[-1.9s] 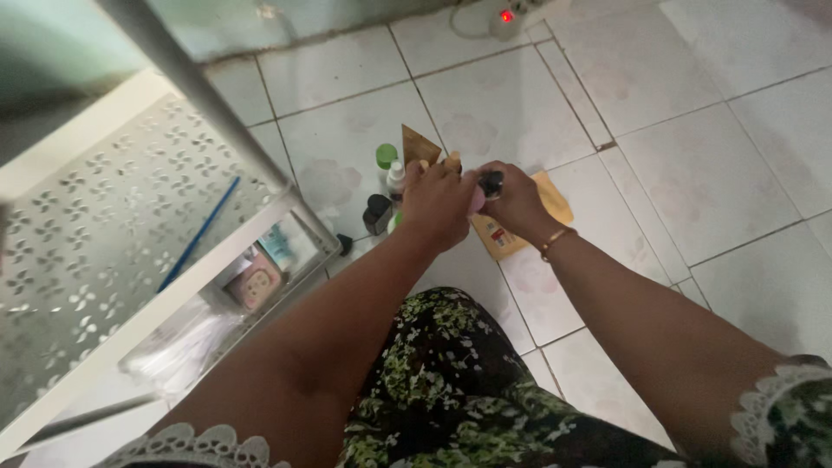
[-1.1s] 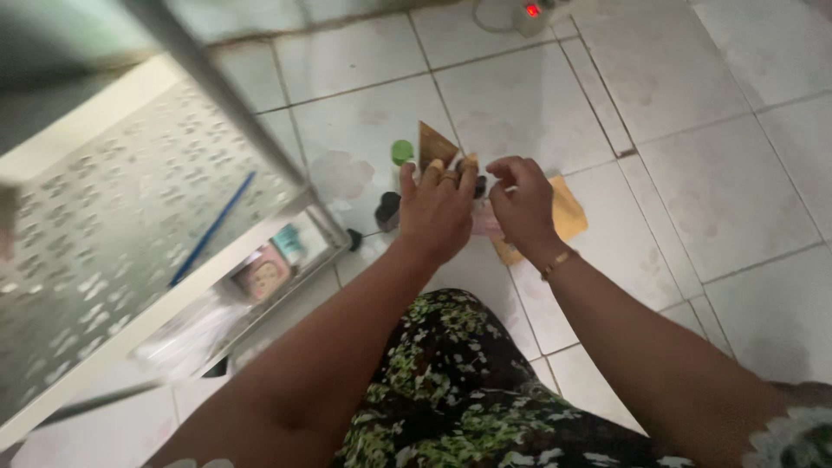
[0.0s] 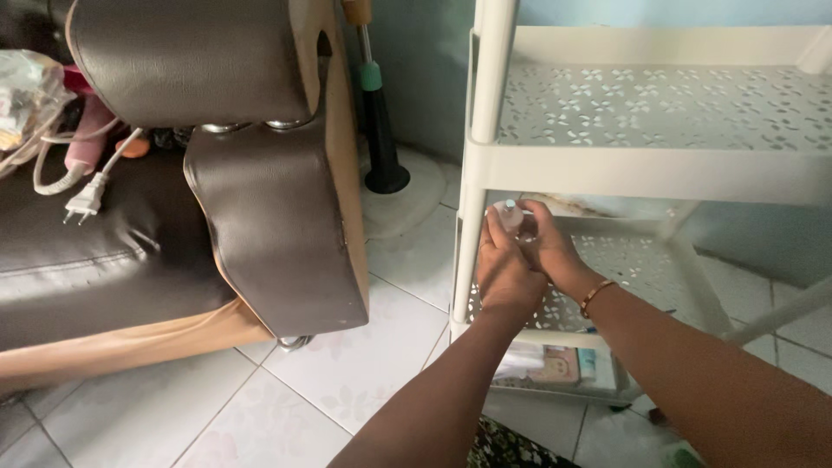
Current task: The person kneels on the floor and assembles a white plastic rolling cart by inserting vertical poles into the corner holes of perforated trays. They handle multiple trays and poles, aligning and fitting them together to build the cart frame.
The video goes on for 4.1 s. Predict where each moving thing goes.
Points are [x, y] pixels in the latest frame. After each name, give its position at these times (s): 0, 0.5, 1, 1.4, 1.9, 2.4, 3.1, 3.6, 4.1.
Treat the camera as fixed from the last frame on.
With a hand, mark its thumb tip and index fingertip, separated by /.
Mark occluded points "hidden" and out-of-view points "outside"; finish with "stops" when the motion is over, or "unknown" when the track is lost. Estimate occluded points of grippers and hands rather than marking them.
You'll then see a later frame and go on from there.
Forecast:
pale pink perfume bottle: [515, 221] [592, 232] outside [824, 440] [757, 457] [773, 467] stops
white tissue pack: [520, 360] [520, 360] [520, 360] [520, 360] [520, 360] [562, 335] [695, 364] outside outside
white tissue pack: hidden hidden hidden hidden hidden hidden [565, 317] [573, 325] [562, 336]
left hand: [542, 267]/[483, 210] [588, 254]/[567, 218] [817, 363]/[809, 284] [766, 363]/[761, 343] [659, 377]/[655, 367] [562, 309]/[530, 301] [644, 392]/[631, 396] [586, 346]/[543, 330] [544, 334]/[510, 326]
right hand: [508, 242]/[518, 208] [573, 240]/[587, 220] [799, 329]/[817, 303] [809, 444]/[831, 434] [744, 466]/[767, 453] [696, 379]/[695, 370] [718, 374]/[701, 373] outside [719, 405]/[716, 403]

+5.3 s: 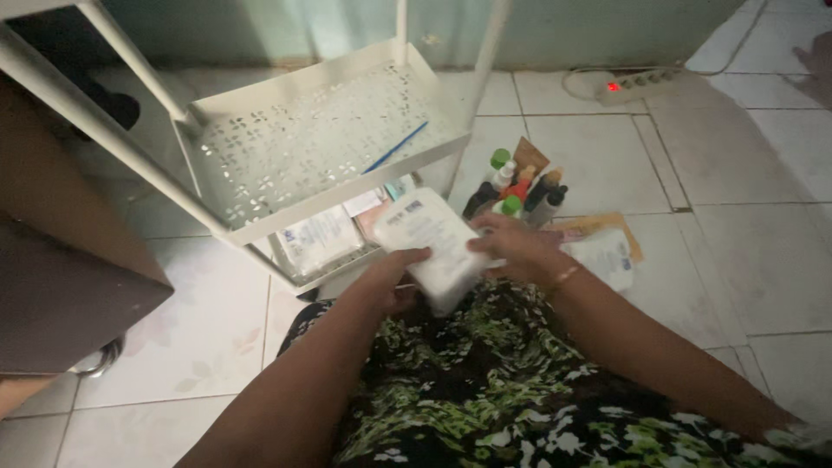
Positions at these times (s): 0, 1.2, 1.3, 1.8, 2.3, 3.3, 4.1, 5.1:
white tissue pack: [430, 244] [615, 243] stops
pink rectangular case: [369, 221] [369, 221] [399, 215] [387, 228] [383, 219] [599, 236] [598, 246] [588, 223]
small teal tube: [393, 191] [423, 202] hidden hidden hidden [630, 256] [556, 215] [556, 215]
left hand: [428, 252]/[422, 257] [392, 220]/[383, 217] [382, 216]/[370, 210] [355, 219]/[341, 217] [377, 217]/[373, 220] [472, 245]/[470, 250] [414, 234]/[416, 238] [381, 222]/[370, 216]
right hand: [470, 243]/[468, 231] [431, 209]/[434, 203] [422, 211]/[426, 205] [405, 223]/[409, 215] [377, 218]/[376, 214] [615, 255]/[613, 257] [574, 224]/[592, 216] [425, 209]/[430, 207]

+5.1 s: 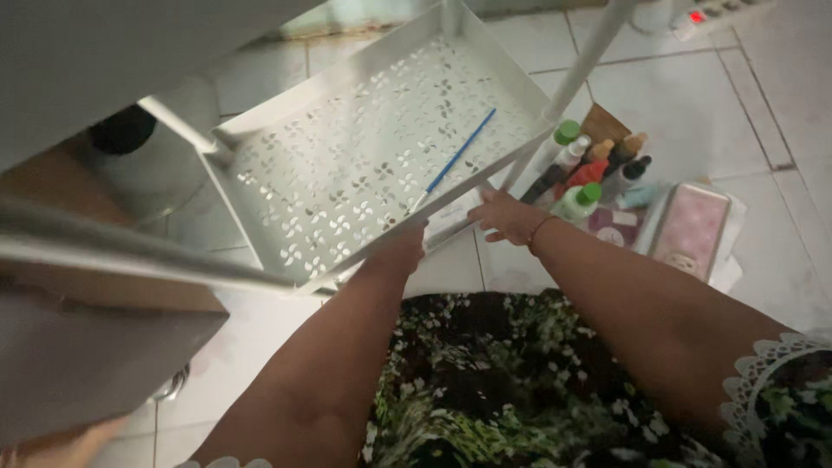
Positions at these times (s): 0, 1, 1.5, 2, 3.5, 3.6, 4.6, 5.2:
white tissue pack: [450, 216] [499, 258] [703, 262] [705, 267] [692, 271] stops
white tissue pack: [367, 255] [367, 255] [367, 255] [367, 255] [381, 256] [369, 246] [703, 194] [690, 199]
left hand: [418, 229]/[405, 220] [483, 263]/[438, 238] [611, 247]/[582, 211] [561, 254]/[553, 243] [387, 237]/[364, 247] [387, 232]/[366, 245] [665, 194]/[654, 191] [638, 222]/[624, 228]
right hand: [469, 214]/[473, 209] [540, 274]/[539, 211] [699, 252]/[690, 236] [708, 265]/[752, 264] [397, 240]/[396, 224] [400, 244]/[395, 228] [761, 228]/[794, 209] [711, 217]/[720, 198]

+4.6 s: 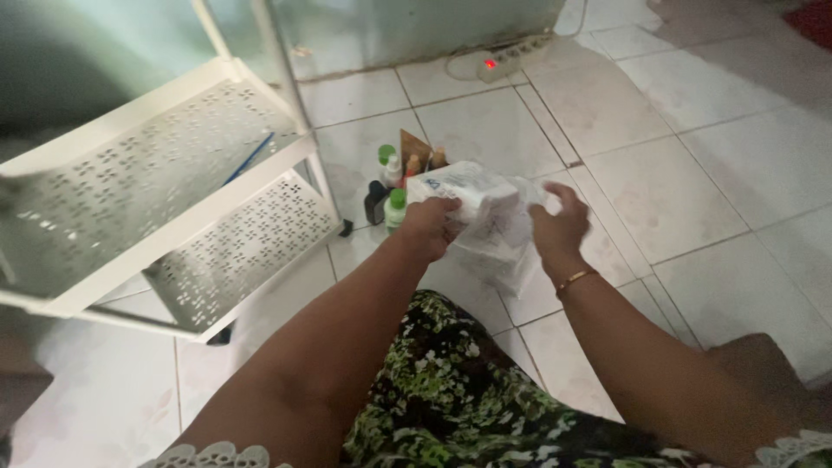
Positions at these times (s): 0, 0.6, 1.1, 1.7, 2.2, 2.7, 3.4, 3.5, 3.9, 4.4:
white plastic rolling cart: [162, 189] [162, 189] [162, 189] [162, 189] [162, 189] [119, 162] [96, 174] [109, 185] [158, 188] [152, 162]
white tissue pack: [464, 195] [471, 200] [408, 254] stops
thin blue brush: [248, 159] [248, 159] [248, 159] [219, 219] [236, 210] [483, 214] [484, 263] [484, 263] [484, 263] hidden
left hand: [455, 201]/[452, 200] [450, 229]/[449, 236] [215, 257]/[216, 257] [181, 276]/[171, 278] [192, 288]/[163, 249] [214, 277]/[192, 244] [148, 230]/[131, 224] [177, 256]/[159, 245] [241, 252]/[225, 243] [177, 335]/[148, 331]
right hand: [530, 209]/[547, 189] [502, 210]/[506, 193] [381, 188]/[382, 182] [212, 239]/[207, 227] [264, 225]/[272, 219] [493, 197]/[491, 175] [234, 86]/[232, 64] [237, 110]/[234, 93] [297, 133]/[292, 124] outside

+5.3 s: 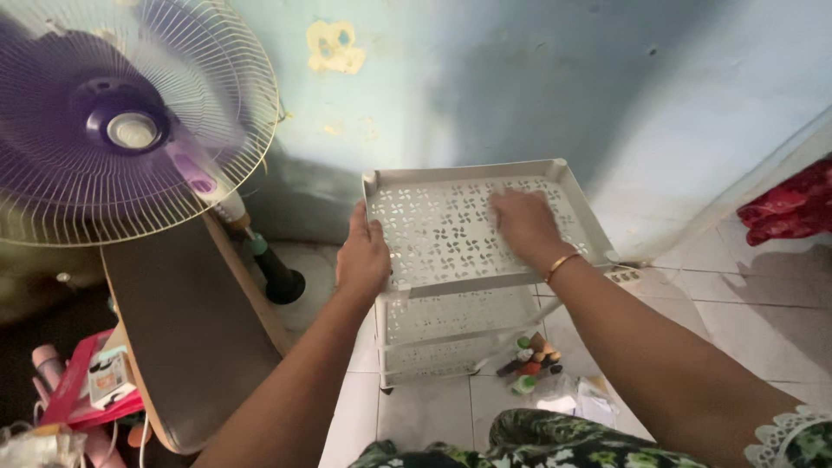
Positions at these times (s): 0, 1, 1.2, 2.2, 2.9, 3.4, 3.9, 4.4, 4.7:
white plastic rolling cart: [468, 266] [468, 278] [470, 276] [465, 280] [474, 279] [478, 280] [473, 290] [459, 288] [459, 275]
crumpled beige wiping cloth: [507, 199] [445, 202] [476, 195] [402, 260] [448, 261] [518, 186] [490, 230] [508, 247] [522, 210]
left hand: [377, 224]/[360, 202] [377, 213]/[365, 203] [376, 215]/[364, 204] [378, 210]/[370, 197] [394, 210]/[383, 199] [399, 218]/[387, 206] [392, 227]/[377, 214] [367, 229]/[354, 214] [371, 222]/[356, 208]
right hand: [498, 210]/[493, 215] [428, 219]/[433, 209] [465, 207]/[459, 198] [405, 271]/[398, 268] [449, 268]/[446, 267] [512, 198]/[515, 200] [492, 235]/[488, 231] [510, 257]/[505, 256] [531, 221]/[517, 210]

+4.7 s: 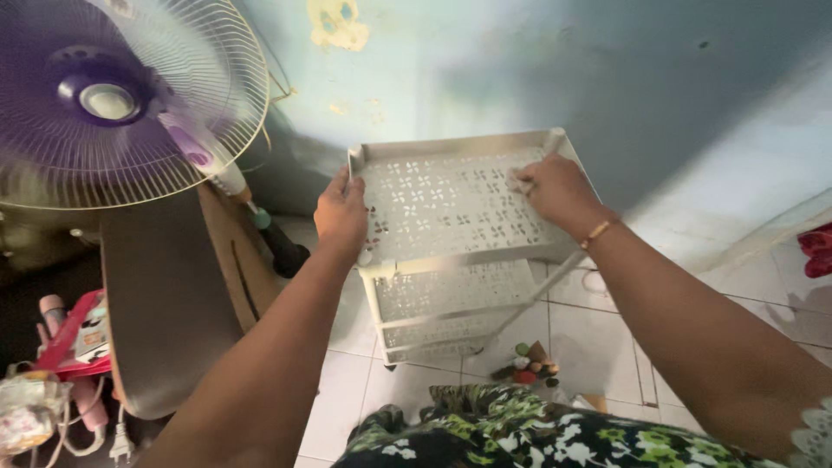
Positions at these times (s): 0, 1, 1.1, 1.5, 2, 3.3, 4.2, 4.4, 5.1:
white plastic rolling cart: [455, 247] [471, 242] [473, 238] [494, 232] [491, 224] [479, 232] [469, 238] [474, 236] [474, 243]
crumpled beige wiping cloth: [523, 182] [453, 226] [450, 209] [472, 222] [476, 204] [430, 219] [532, 171] [483, 186] [453, 210]
left hand: [359, 182]/[347, 170] [375, 167]/[360, 156] [378, 168]/[359, 159] [433, 256]/[427, 243] [447, 237]/[441, 229] [392, 203]/[362, 172] [376, 200]/[357, 177] [377, 201]/[358, 179] [384, 196]/[371, 180]
right hand: [527, 189]/[513, 178] [466, 222]/[463, 233] [451, 219]/[444, 216] [491, 227]/[473, 217] [495, 205]/[482, 197] [441, 221]/[436, 214] [522, 177]/[521, 172] [482, 194]/[476, 188] [451, 219]/[445, 216]

